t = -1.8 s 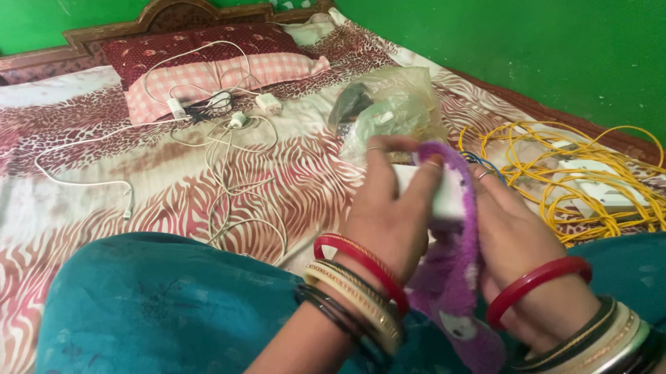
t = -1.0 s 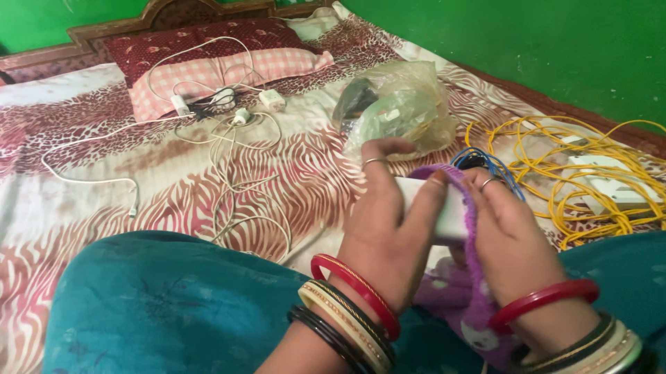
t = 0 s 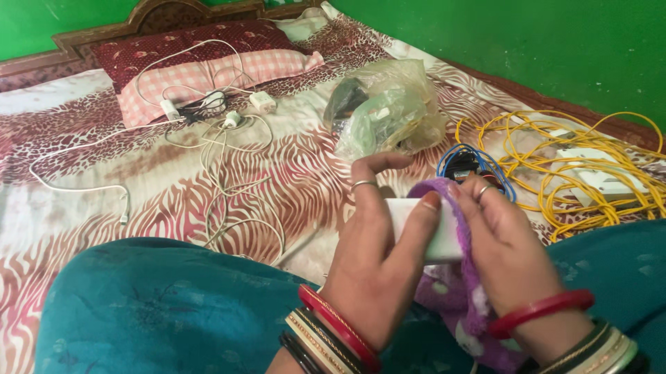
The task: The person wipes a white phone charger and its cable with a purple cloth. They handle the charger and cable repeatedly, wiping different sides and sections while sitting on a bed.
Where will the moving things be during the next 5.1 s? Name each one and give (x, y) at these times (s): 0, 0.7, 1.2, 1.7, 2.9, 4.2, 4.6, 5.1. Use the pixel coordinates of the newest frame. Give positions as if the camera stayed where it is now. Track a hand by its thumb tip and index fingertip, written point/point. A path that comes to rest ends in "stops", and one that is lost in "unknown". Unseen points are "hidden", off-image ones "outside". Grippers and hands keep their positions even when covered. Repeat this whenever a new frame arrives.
white phone charger: (429, 230) (423, 227) (395, 212) (428, 234) (380, 219) (429, 217) (419, 241) (431, 239)
purple patterned cloth: (460, 280) (455, 280) (431, 269) (460, 283) (445, 215) (444, 242) (444, 249) (452, 258)
left hand: (429, 204)/(400, 162) (420, 199)/(390, 167) (383, 183)/(354, 172) (451, 210)/(427, 163) (428, 221)/(373, 186) (452, 238)/(415, 191) (438, 260)/(414, 214) (451, 269)/(430, 222)
right hand: (450, 187)/(435, 202) (463, 204)/(434, 203) (443, 211)/(420, 210) (453, 199)/(418, 202) (476, 150)/(453, 139) (434, 179)/(407, 178) (429, 209)/(401, 206) (452, 214)/(416, 209)

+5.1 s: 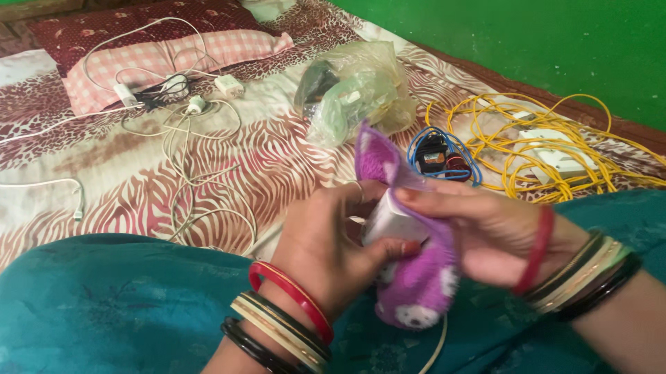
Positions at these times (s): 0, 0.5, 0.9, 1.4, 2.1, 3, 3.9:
white phone charger: (393, 221) (349, 185) (360, 197) (337, 133) (325, 186) (339, 181) (327, 188)
purple patterned cloth: (414, 239) (436, 226) (383, 219) (366, 224) (366, 211) (371, 218) (367, 223)
left hand: (413, 250)/(392, 203) (366, 197)/(351, 172) (344, 171)/(357, 165) (332, 139)/(324, 106) (313, 169)/(322, 150) (319, 151)/(342, 146) (325, 167)/(336, 143)
right hand: (413, 195)/(379, 190) (478, 143)/(458, 139) (368, 187)/(362, 167) (367, 187)/(364, 162) (364, 148)/(356, 147) (376, 152)/(352, 172) (372, 166)/(351, 161)

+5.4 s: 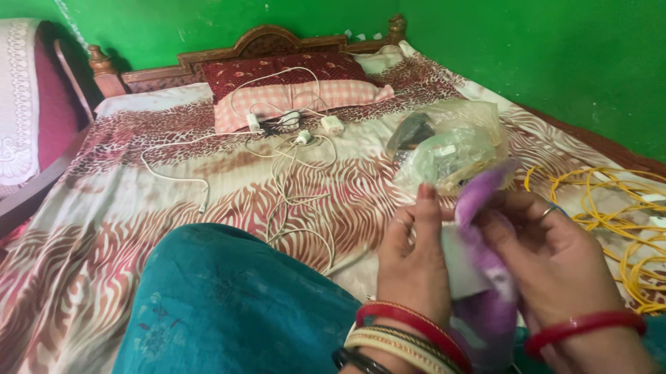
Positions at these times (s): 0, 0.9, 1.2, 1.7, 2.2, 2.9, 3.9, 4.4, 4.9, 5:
white phone charger: (461, 262) (429, 233) (420, 225) (425, 233) (425, 241) (454, 242) (475, 220) (440, 199) (450, 210) (452, 213)
purple patterned cloth: (487, 268) (468, 265) (471, 255) (468, 258) (458, 265) (481, 289) (494, 280) (468, 276) (473, 280) (477, 277)
left hand: (423, 196)/(452, 223) (423, 182)/(439, 226) (397, 196)/(399, 192) (437, 211)/(426, 201) (438, 226)/(429, 212) (467, 232)/(455, 218) (496, 216)/(470, 205) (459, 193)/(431, 190) (471, 206)/(441, 197) (477, 207)/(446, 200)
right hand: (495, 225)/(489, 210) (440, 223)/(439, 191) (493, 196)/(482, 134) (475, 185)/(458, 197) (460, 226)/(453, 199) (501, 218)/(482, 213) (527, 179)/(501, 147) (475, 224)/(487, 206) (497, 223)/(488, 211) (490, 227)/(479, 207)

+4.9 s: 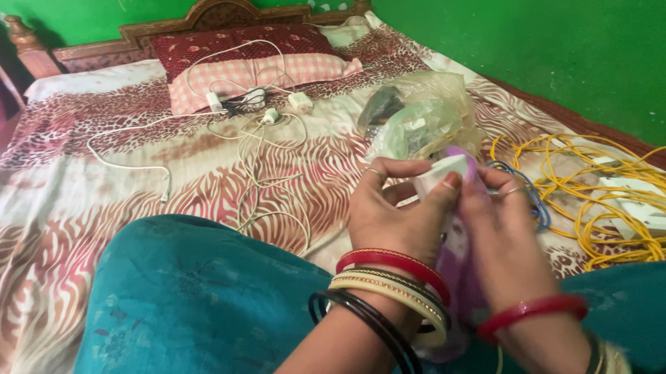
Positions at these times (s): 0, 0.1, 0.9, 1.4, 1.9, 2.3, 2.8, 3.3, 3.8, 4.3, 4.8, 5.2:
white phone charger: (437, 179) (439, 181) (444, 183) (473, 184) (474, 198) (485, 224) (359, 182) (372, 229) (380, 220) stops
purple patterned cloth: (458, 249) (462, 245) (465, 236) (486, 230) (481, 255) (479, 270) (619, 244) (545, 249) (530, 245) (482, 248) (470, 260) (483, 261)
white charging cable: (499, 358) (499, 358) (499, 358) (499, 358) (499, 358) (499, 358) (499, 358) (499, 358) (480, 283) (552, 308) (526, 320) (531, 312)
left hand: (456, 174)/(426, 168) (462, 176)/(431, 171) (457, 183)/(429, 181) (486, 179)/(451, 171) (482, 206)/(442, 194) (479, 233)/(439, 221) (347, 166)/(341, 165) (372, 226)/(351, 209) (441, 315)/(423, 299) (482, 213)/(473, 209) (496, 185)/(465, 187) (490, 190)/(466, 194)
right hand: (479, 191)/(470, 181) (474, 195)/(462, 177) (484, 208)/(479, 166) (516, 184)/(506, 175) (485, 208)/(483, 190) (499, 228)/(493, 202) outside/(661, 188) (541, 230)/(537, 208) (527, 222)/(524, 209) (501, 242)/(489, 165) (495, 233)/(503, 221) (498, 224)/(506, 204)

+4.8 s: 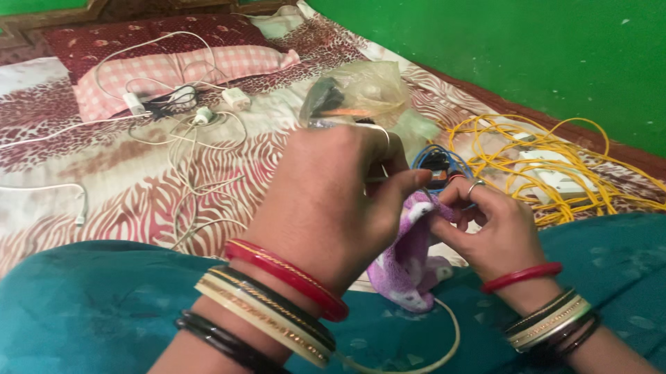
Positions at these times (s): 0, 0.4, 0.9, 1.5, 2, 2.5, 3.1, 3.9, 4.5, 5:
purple patterned cloth: (409, 249) (420, 250) (431, 233) (461, 189) (447, 257) (402, 265) (422, 171) (433, 260) (435, 251) (407, 266)
white charging cable: (454, 322) (457, 312) (395, 298) (174, 289) (177, 287) (171, 294) (167, 301) (156, 290) (157, 295) (404, 203)
left hand: (421, 177)/(392, 181) (417, 182)/(394, 187) (312, 163)/(302, 163) (443, 178)/(430, 195) (427, 190)/(420, 202) (383, 172)/(393, 187) (393, 168)/(387, 166) (411, 197)/(410, 200) (429, 181)/(425, 203) (384, 168)/(390, 182)
right hand: (429, 220)/(436, 208) (432, 212)/(437, 191) (471, 218)/(483, 206) (459, 195)/(461, 176) (442, 194)/(442, 165) (400, 283)/(406, 262) (485, 126)/(425, 123) (430, 234)/(409, 187) (446, 192)/(448, 162) (408, 268)/(430, 213)

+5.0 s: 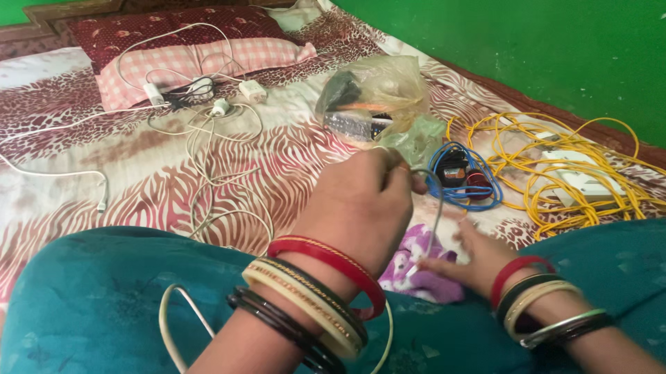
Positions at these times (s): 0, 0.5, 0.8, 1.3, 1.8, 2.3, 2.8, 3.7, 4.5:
purple patterned cloth: (421, 266) (471, 209) (462, 180) (472, 221) (439, 237) (446, 226) (459, 219) (486, 205) (433, 244)
white charging cable: (432, 203) (366, 271) (392, 320) (390, 332) (380, 330) (382, 317) (384, 306) (380, 300) (368, 297)
left hand: (404, 166)/(409, 180) (365, 130)/(373, 142) (423, 163)/(423, 157) (449, 156)/(456, 168) (414, 163)/(433, 178) (389, 186)/(400, 197) (366, 159)/(384, 177) (351, 164)/(350, 165) (326, 291)/(321, 284)
right hand: (423, 268)/(446, 213) (471, 210)/(481, 181) (442, 203)/(454, 140) (456, 203)/(475, 180) (430, 226)/(441, 215) (444, 223)/(458, 222) (468, 232)/(466, 198) (494, 198)/(503, 205) (448, 213)/(413, 201)

